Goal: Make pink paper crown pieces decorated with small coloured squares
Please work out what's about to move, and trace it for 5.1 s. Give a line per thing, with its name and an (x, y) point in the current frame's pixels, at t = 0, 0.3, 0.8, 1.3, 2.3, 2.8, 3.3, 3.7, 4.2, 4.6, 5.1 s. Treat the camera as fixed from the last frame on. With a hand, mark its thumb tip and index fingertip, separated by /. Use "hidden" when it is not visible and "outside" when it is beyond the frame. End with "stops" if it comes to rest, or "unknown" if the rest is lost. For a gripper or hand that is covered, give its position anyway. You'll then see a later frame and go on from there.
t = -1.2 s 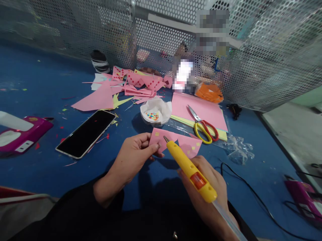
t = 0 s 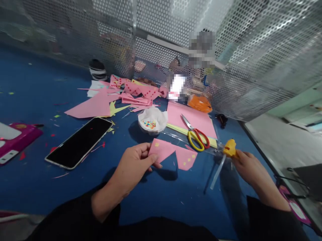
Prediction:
yellow hot glue gun: (230, 149) (236, 154) stops
notched pink paper crown piece: (174, 151) (175, 153) (174, 156) (174, 156) (172, 149) (182, 149) (184, 151) (182, 152) stops
small yellow paper square: hidden hidden hidden hidden hidden (185, 151) (185, 150) (184, 153) (179, 157) stops
left hand: (161, 154)/(163, 151) (160, 157)/(164, 156) (159, 161)/(163, 162) (160, 162)/(163, 163) (160, 153)/(161, 149) (177, 155)/(178, 150) (176, 154)/(168, 147) (179, 157)/(178, 158) (181, 158)/(179, 159) (180, 157)/(177, 159) (182, 158)/(180, 161)
right hand: (233, 156)/(231, 155) (231, 137)/(230, 129) (157, 118)/(156, 122) (157, 120)/(156, 122) (174, 128)/(174, 131) (187, 151)/(185, 151) (188, 151)/(185, 152) (187, 153)/(184, 154) (184, 156)/(180, 159) (188, 154)/(185, 156) (182, 156)/(182, 159)

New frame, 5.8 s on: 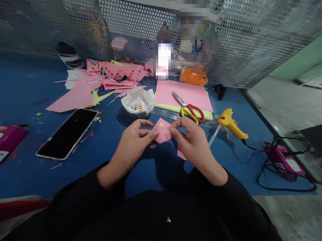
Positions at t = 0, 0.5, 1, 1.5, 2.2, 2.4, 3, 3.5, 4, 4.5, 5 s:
notched pink paper crown piece: (167, 131) (165, 131) (163, 130) (163, 130) (165, 131) (163, 133) (163, 132) (162, 132) (163, 132) (165, 129) (169, 124)
small yellow paper square: hidden hidden hidden hidden (159, 131) (159, 131) (158, 132) (159, 131) (159, 130) (160, 128) (154, 120)
left hand: (163, 131)/(155, 127) (165, 133)/(165, 137) (166, 132)/(164, 139) (165, 132)/(163, 140) (162, 130)/(163, 137) (164, 131)/(160, 138) (160, 125)/(159, 138) (163, 132)/(158, 139) (161, 129)/(158, 140) (165, 133)/(163, 136) (160, 127)/(158, 130)
right hand: (172, 128)/(173, 133) (170, 130)/(171, 135) (166, 131)/(165, 134) (165, 131)/(165, 136) (170, 129)/(169, 126) (169, 130)/(167, 127) (170, 129)/(168, 126) (168, 130)/(167, 127) (169, 130)/(167, 127) (170, 126)/(170, 124) (238, 126)/(239, 116)

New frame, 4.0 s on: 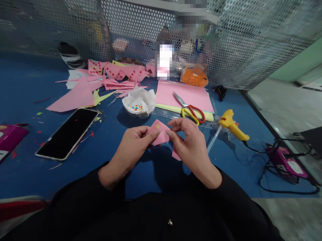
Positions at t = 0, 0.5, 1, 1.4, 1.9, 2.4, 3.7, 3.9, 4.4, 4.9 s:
yellow hot glue gun: (231, 125) (231, 125) (229, 120) (227, 121) (257, 116) (185, 150) (180, 151) stops
notched pink paper crown piece: (164, 133) (167, 129) (171, 125) (171, 126) (170, 124) (166, 117) stops
small yellow paper square: (160, 130) (161, 129) (155, 121) (154, 122) (154, 121) (150, 117) stops
left hand: (163, 130)/(159, 141) (166, 133)/(164, 137) (161, 127)/(159, 131) (160, 128)/(160, 131) (160, 128)/(160, 130) (156, 126)/(156, 126) (161, 126)/(158, 127) stops
right hand: (170, 131)/(168, 127) (171, 127)/(171, 124) (239, 127)/(240, 117) (233, 130)/(231, 124) (238, 122)/(228, 121) (175, 153)/(174, 150) (172, 152)/(174, 154) stops

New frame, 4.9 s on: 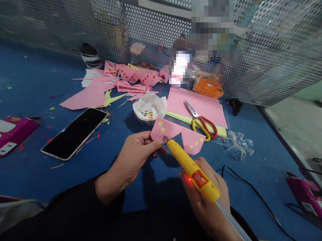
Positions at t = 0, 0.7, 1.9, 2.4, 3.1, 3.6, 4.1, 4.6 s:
yellow hot glue gun: (193, 170) (193, 171) (255, 156) (242, 137) hidden hidden hidden (202, 119)
notched pink paper crown piece: (179, 131) (178, 130) (178, 133) (178, 138) (167, 149) (173, 156) stops
small yellow paper square: (163, 129) (162, 129) (162, 129) (161, 134) (150, 145) (155, 152) stops
left hand: (173, 139)/(169, 138) (172, 139)/(169, 139) (169, 139)/(168, 139) (169, 145)/(167, 144) (154, 153)/(156, 155) (153, 163)/(157, 165) stops
right hand: (181, 171)/(185, 175) (181, 171)/(187, 178) (243, 162)/(230, 152) (247, 145)/(243, 143) (157, 103)/(152, 106) (158, 108)/(159, 113) (156, 109)/(156, 113) (151, 113)/(153, 116)

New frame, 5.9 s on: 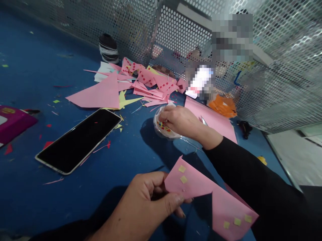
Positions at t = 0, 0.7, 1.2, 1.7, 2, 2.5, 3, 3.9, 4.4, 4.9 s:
right hand: (167, 120)/(162, 123) (166, 121)/(162, 124) (167, 122)/(162, 125) (169, 119)/(164, 123) (167, 120)/(162, 124) (168, 120)/(162, 124) (172, 117)/(165, 120) (177, 124)/(173, 128) (173, 119)/(175, 123) (174, 119)/(172, 122)

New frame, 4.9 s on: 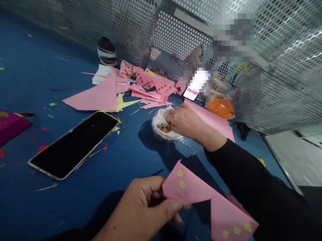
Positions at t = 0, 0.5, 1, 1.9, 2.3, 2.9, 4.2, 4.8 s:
notched pink paper crown piece: (209, 196) (207, 193) (193, 175) (222, 170) (222, 169) stops
small yellow paper square: (182, 184) (182, 182) (172, 164) (211, 161) (215, 161) (211, 161) (215, 163) (214, 164)
small yellow paper square: hidden hidden (183, 121) (224, 171) (221, 167) (225, 173) (217, 182) hidden
left hand: (185, 203)/(186, 204) (183, 200)/(185, 201) (180, 183)/(178, 180) (215, 177)/(209, 175) (215, 178)/(195, 171) (218, 185)/(210, 180) (216, 184)/(209, 184) (217, 180)/(202, 186)
right hand: (172, 121)/(171, 124) (174, 119)/(173, 121) (183, 120)/(186, 126) (228, 173)/(223, 172) (227, 170)/(220, 168) (229, 174)/(225, 175) (221, 180)/(218, 184) (226, 169)/(222, 171)

